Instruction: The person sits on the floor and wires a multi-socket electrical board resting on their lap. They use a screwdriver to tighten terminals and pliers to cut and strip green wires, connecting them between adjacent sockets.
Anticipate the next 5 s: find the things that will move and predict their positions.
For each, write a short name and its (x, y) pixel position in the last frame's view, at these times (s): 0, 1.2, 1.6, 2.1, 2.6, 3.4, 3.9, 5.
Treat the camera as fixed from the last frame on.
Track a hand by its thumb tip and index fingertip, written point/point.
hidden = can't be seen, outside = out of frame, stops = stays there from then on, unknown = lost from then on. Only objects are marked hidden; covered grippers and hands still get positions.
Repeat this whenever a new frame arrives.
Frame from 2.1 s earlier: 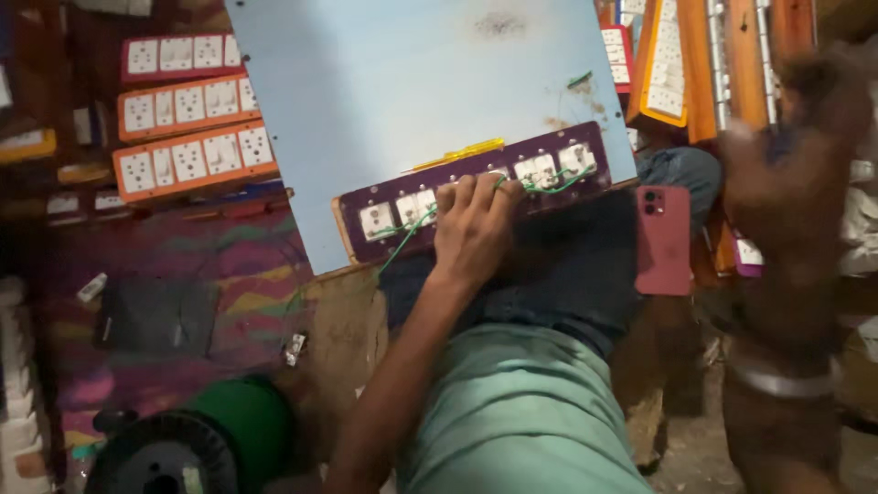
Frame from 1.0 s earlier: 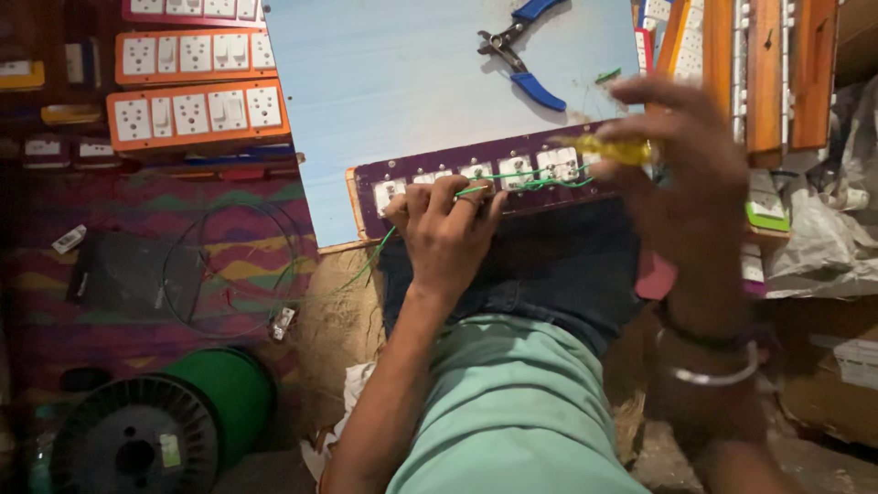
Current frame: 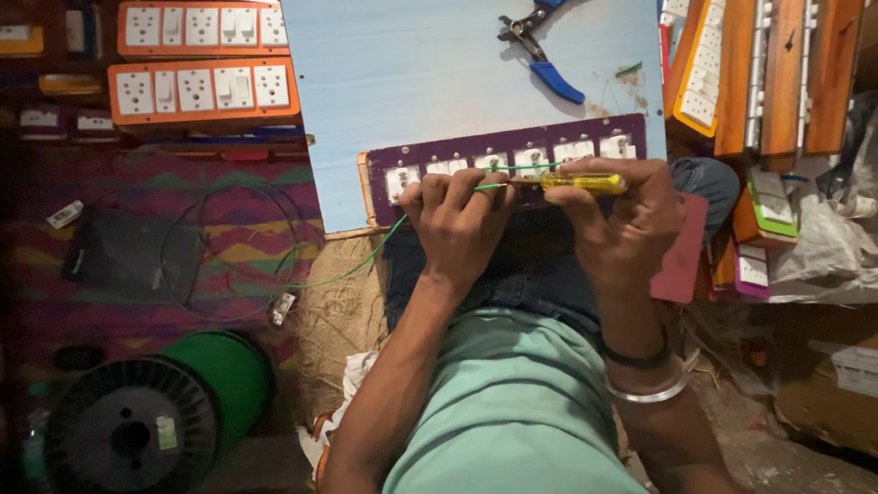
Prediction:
yellow-handled screwdriver: (569, 181) (562, 189) (737, 216) (567, 187) (552, 223) (543, 215) (546, 202) (569, 201)
long green wire: (392, 231) (405, 224) (423, 175) (434, 175) (384, 258) (377, 255) (375, 255) (413, 222)
left hand: (510, 184)/(499, 180) (512, 190)/(509, 179) (446, 176)/(430, 172) (438, 181)/(425, 177) (458, 189)/(457, 176) (466, 194)/(464, 178) (456, 191)/(456, 168) (503, 194)/(505, 178)
right hand: (552, 190)/(594, 169) (551, 203)/(537, 188) (767, 211)/(778, 176) (535, 176)/(551, 161) (536, 210)/(538, 191) (533, 197)/(519, 175) (542, 195)/(532, 176) (543, 189)/(547, 177)

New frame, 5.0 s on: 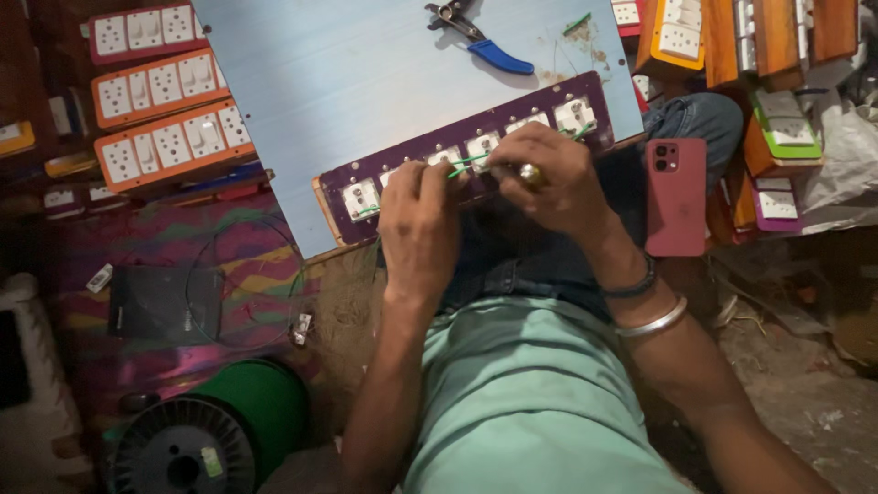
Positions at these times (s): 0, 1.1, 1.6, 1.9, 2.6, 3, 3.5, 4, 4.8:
yellow-handled screwdriver: (525, 173) (509, 183) (508, 187) (504, 180) (492, 172) (491, 172) (491, 177) (514, 123) (515, 148)
long green wire: (373, 226) (364, 173) (389, 180) (414, 189) (360, 244) (359, 237) stops
left hand: (458, 180)/(454, 164) (384, 170)/(349, 145) (399, 183)/(389, 163) (424, 194)/(422, 176) (448, 187)/(440, 174) (449, 189)/(442, 168) (448, 185)/(447, 167) (469, 179)/(450, 160) (466, 174)/(454, 167)
right hand: (498, 167)/(496, 154) (493, 182)/(485, 164) (488, 180)/(482, 164) (492, 171)/(480, 158) (462, 160)/(464, 144) (467, 164)/(465, 149) (482, 170)/(472, 156) (515, 147)/(495, 113) (514, 137)/(528, 82)

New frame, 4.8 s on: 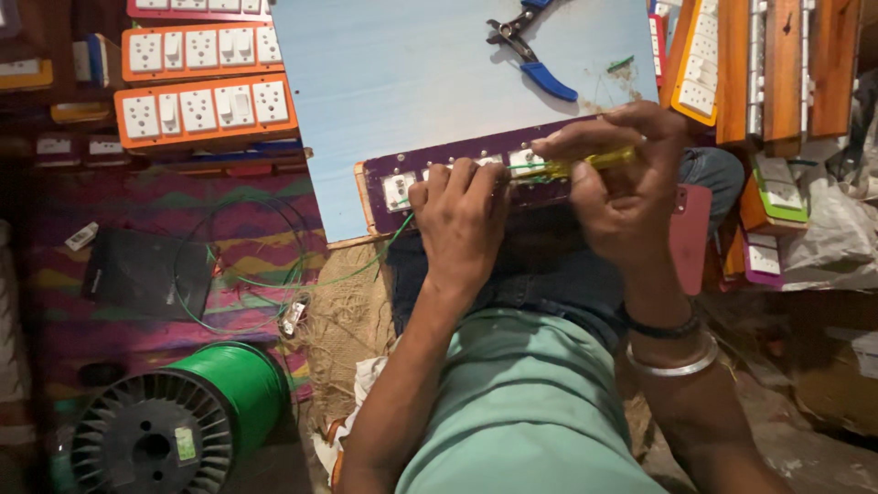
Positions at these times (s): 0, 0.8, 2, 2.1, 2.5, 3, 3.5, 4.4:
yellow-handled screwdriver: (579, 163) (535, 162) (554, 194) (549, 195) (529, 196) (548, 197) (554, 189) (581, 170)
long green wire: (401, 231) hidden (419, 253) (416, 254) (400, 260) (414, 243) (411, 244) (408, 236)
left hand: (508, 185)/(499, 176) (491, 187)/(487, 188) (515, 206)/(512, 205) (521, 212)/(513, 207) (509, 201)/(503, 204) (521, 199)/(519, 193) (522, 199)/(513, 191) (520, 192)/(508, 187)
right hand: (575, 153)/(609, 102) (534, 175)/(517, 136) (516, 196)/(496, 122) (524, 197)/(496, 123) (540, 196)/(520, 140) (561, 218)/(538, 140) (564, 198)/(541, 124) (584, 170)/(599, 105)

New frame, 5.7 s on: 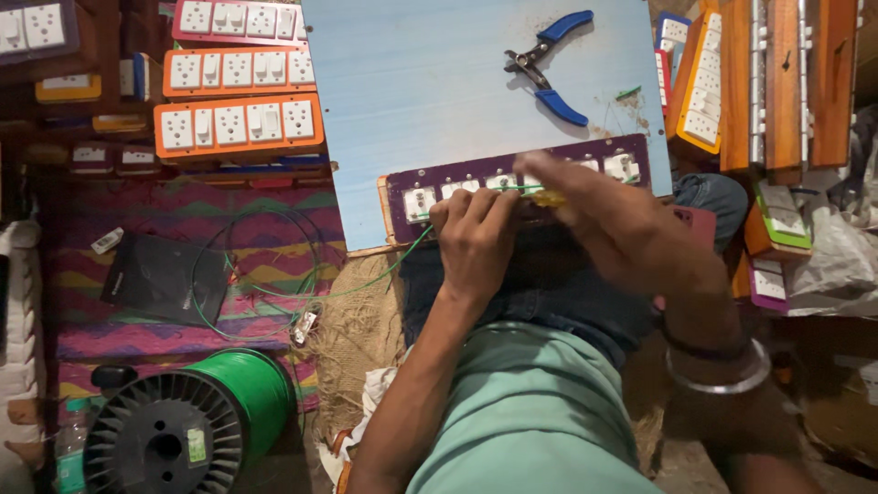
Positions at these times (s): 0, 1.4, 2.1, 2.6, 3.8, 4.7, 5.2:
yellow-handled screwdriver: (546, 199) (490, 153) stops
blue-handled wire stripper pliers: (547, 67) (547, 67) (475, 270) (452, 268) (510, 287) (563, 262) (589, 250)
long green wire: (414, 243) (390, 239) (394, 233) (390, 241) (360, 289) (394, 250) (410, 247)
left hand: (516, 206)/(516, 193) (434, 230)/(429, 210) (418, 227)/(411, 217) (407, 230)/(401, 220) (444, 274)/(417, 289) (507, 178)/(500, 161) (551, 222)/(528, 207)
right hand: (560, 213)/(532, 169) (547, 118)/(552, 8) (463, 300)/(448, 251) (441, 298)/(433, 271) (498, 322)/(486, 267) (538, 285)/(553, 204) (569, 271)/(571, 209)

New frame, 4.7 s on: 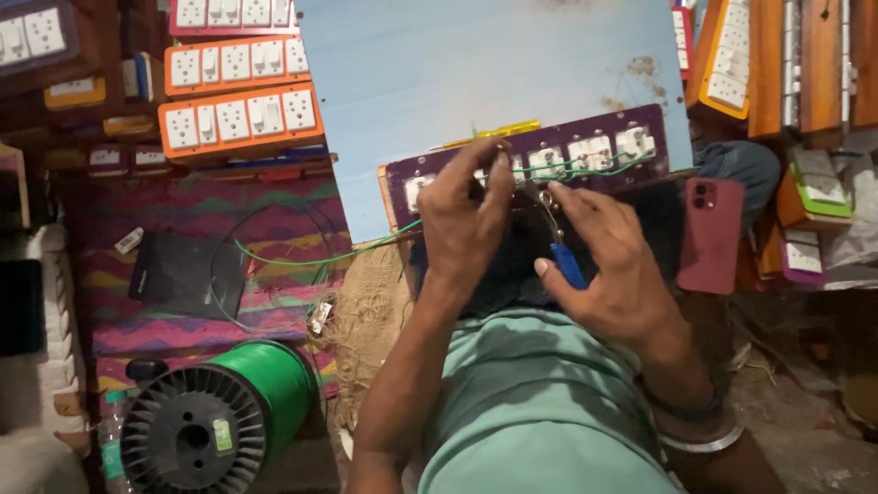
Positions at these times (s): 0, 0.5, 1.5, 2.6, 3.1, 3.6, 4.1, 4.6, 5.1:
yellow-handled screwdriver: (494, 133) (494, 133) (494, 133) (512, 179) (512, 147) (488, 177) (488, 185) (458, 206) (459, 209)
blue-handled wire stripper pliers: (560, 244) (586, 231) (557, 43) stops
long green wire: (391, 237) (407, 234) (365, 201) (347, 256) (387, 182) (391, 176) (393, 173) (347, 186) (355, 187)
left hand: (504, 156)/(496, 138) (553, 201)/(527, 186) (435, 199)/(402, 185) (436, 190)/(416, 188) (426, 196)/(431, 181) (429, 194)/(429, 173) (434, 211)/(432, 175) (350, 200)/(339, 181) (354, 192)/(337, 157)
right hand: (541, 267)/(553, 181) (573, 250)/(574, 185) (505, 87)/(504, 74) (482, 173)/(491, 148) (471, 145)/(483, 137) (459, 167)/(465, 150) (465, 184)/(463, 170) (453, 199)/(446, 188) (452, 206)/(444, 192)

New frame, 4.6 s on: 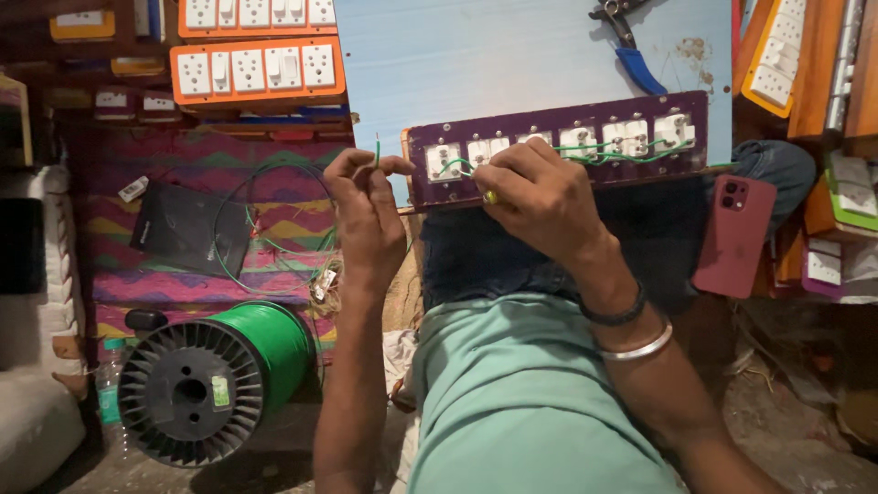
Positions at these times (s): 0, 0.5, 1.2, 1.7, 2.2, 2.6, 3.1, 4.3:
yellow-handled screwdriver: (492, 196) (492, 199) (499, 188) (482, 189) (519, 318) (532, 174) (504, 178) (535, 140)
long green wire: (376, 162) (383, 164) (398, 202) (384, 184) (420, 289) (494, 237) (485, 234) (505, 224)
left hand: (377, 176)/(369, 155) (383, 168)/(368, 130) (446, 188)/(457, 161) (381, 180)/(400, 181) (443, 303)/(449, 291) (426, 176)/(418, 152) (467, 183)/(444, 151) (474, 178)/(466, 166)
right hand: (485, 187)/(481, 175) (483, 195)/(479, 179) (486, 181)/(481, 163) (481, 182)/(476, 166) (451, 301)/(468, 276) (499, 164)/(503, 149) (491, 172)/(493, 155) (519, 141)/(545, 110)

